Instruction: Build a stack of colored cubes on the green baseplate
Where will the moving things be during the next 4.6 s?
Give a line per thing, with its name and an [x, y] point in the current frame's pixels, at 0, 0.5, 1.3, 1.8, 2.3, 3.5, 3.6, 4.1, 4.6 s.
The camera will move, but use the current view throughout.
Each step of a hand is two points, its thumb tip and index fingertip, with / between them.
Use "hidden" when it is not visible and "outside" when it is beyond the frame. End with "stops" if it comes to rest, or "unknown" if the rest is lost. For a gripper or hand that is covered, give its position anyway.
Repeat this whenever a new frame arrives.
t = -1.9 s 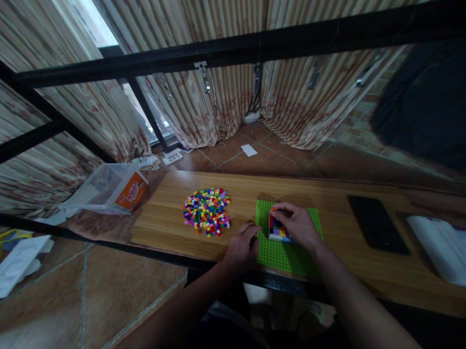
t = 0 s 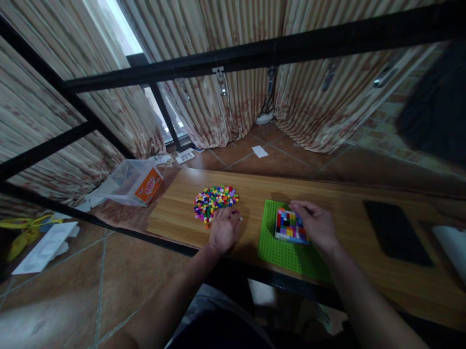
small white cube: [241, 219] [255, 217] [284, 212] [286, 211] [280, 211] hidden hidden hidden hidden
left hand: [240, 220]/[241, 219] [251, 216]/[252, 219] [278, 214]/[281, 217] [281, 227]/[279, 210] [282, 229]/[281, 210] [283, 231]/[281, 210] [283, 231]/[281, 210] [234, 202]/[238, 197] [232, 194]/[234, 191]
right hand: [292, 203]/[289, 204] [295, 202]/[290, 202] [287, 213]/[279, 208] [289, 212]/[282, 214] [284, 210]/[280, 211] [281, 207]/[279, 210] [281, 207]/[278, 211] [293, 207]/[289, 209] [292, 205]/[288, 207]

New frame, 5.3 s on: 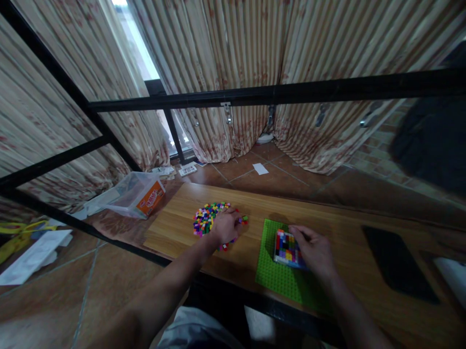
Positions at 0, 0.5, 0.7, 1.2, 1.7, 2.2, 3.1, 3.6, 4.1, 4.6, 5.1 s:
small lime green cube: [245, 219] [245, 219] [245, 219] [258, 223] [277, 229] [305, 226] [282, 232] hidden hidden hidden hidden
left hand: [239, 225]/[242, 223] [240, 222]/[243, 222] [238, 218]/[243, 215] [243, 217]/[248, 216] [279, 231]/[274, 229] [274, 233]/[274, 235] [274, 245]/[280, 233] [274, 246]/[280, 235] [274, 247]/[280, 234] [269, 235]/[269, 230] [278, 236]/[281, 232]
right hand: [291, 228]/[287, 229] [291, 228]/[286, 229] [292, 227]/[286, 228] [294, 225]/[289, 226] [282, 239]/[278, 230] [304, 230]/[298, 226] [283, 234]/[279, 231] [287, 234]/[282, 231] [286, 233]/[282, 234] [293, 233]/[288, 230] [276, 248]/[271, 240]

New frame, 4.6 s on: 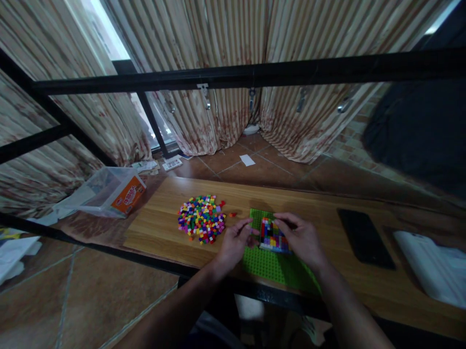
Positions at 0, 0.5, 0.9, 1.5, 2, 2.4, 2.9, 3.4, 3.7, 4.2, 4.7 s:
small lavender cube: [254, 232] [260, 231] [261, 232] [264, 231] [275, 220] [272, 221] [271, 222] hidden hidden hidden hidden
small red cube: [234, 214] [234, 214] [234, 214] [234, 214] [234, 214] [234, 214] [234, 214] [234, 214] [242, 217] [262, 225] [279, 219]
left hand: [254, 225]/[254, 220] [262, 225]/[265, 221] [261, 224]/[268, 223] [265, 231]/[261, 222] [261, 232]/[260, 220] [265, 235]/[265, 220] [267, 236]/[267, 222] [237, 218]/[239, 214] [236, 216]/[238, 219] [263, 227]/[261, 226] [263, 227]/[261, 226]
right hand: [276, 221]/[271, 219] [260, 236]/[256, 229] [261, 235]/[256, 231] [263, 235]/[259, 230] [276, 222]/[275, 220] [273, 223]/[271, 221] [271, 224]/[270, 222] [274, 223]/[273, 219] [279, 221]/[276, 219] [268, 228]/[260, 225] [281, 222]/[276, 221]

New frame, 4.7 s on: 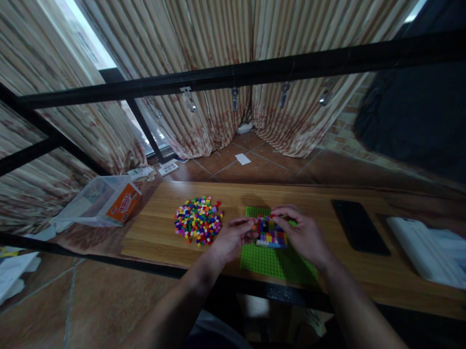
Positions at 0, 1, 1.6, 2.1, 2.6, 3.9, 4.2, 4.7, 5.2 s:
small orange cube: hidden hidden hidden hidden [245, 234] [269, 219] [270, 218] hidden hidden
left hand: [257, 224]/[256, 223] [248, 238]/[251, 237] [249, 238]/[253, 238] [249, 239]/[249, 233] [248, 236]/[246, 227] [250, 241]/[249, 232] [250, 242]/[250, 233] stops
right hand: [275, 218]/[270, 218] [271, 217]/[266, 217] [271, 216]/[267, 215] [275, 212]/[271, 210] [249, 236]/[241, 234] [272, 220]/[268, 221] [272, 219]/[270, 219] [272, 218]/[272, 218] [271, 217]/[274, 217]

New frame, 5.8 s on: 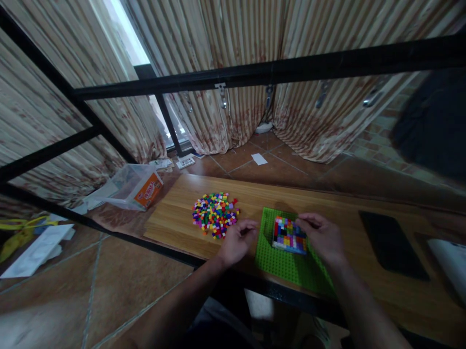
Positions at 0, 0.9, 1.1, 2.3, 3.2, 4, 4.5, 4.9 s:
small red cube: [235, 201] [259, 213] [279, 224] [291, 220] [289, 222] [288, 222] [288, 222] hidden
left hand: [256, 231]/[258, 227] [261, 216]/[263, 211] [279, 229]/[276, 215] [264, 242]/[271, 241] [265, 243]/[273, 243] [262, 241]/[269, 240] [238, 210]/[238, 209] [264, 225]/[268, 219]
right hand: [296, 219]/[298, 218] [296, 217]/[294, 215] [284, 229]/[278, 221] [293, 223]/[290, 222] [293, 223]/[289, 221] [291, 226]/[288, 221] [298, 222]/[295, 219] [295, 219]/[289, 216]

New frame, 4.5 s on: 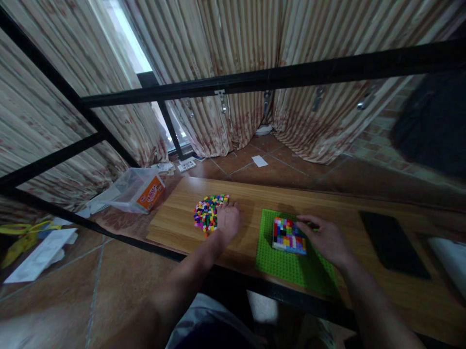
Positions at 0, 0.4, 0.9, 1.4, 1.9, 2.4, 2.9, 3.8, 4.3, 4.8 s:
small pink cube: hidden [267, 223] [280, 224] [311, 215] [296, 222] [294, 222] [296, 221] hidden hidden hidden
small yellow cube: hidden hidden hidden hidden [260, 239] [261, 241] [260, 240] [257, 239] [301, 220] [297, 223]
left hand: [239, 212]/[239, 211] [264, 226]/[268, 220] [280, 231]/[281, 222] [263, 233]/[268, 227] [258, 241]/[262, 241] [260, 243]/[265, 243] [257, 243]/[262, 238] [258, 241]/[257, 233] [257, 241]/[259, 238] [258, 242]/[261, 240]
right hand: [298, 223]/[295, 220] [295, 219]/[289, 217] [285, 230]/[276, 226] [310, 216]/[303, 216] [297, 221]/[292, 223] [296, 221]/[291, 223] [298, 221]/[294, 219] [258, 241]/[256, 242] [302, 220]/[299, 221] [299, 221]/[296, 222]

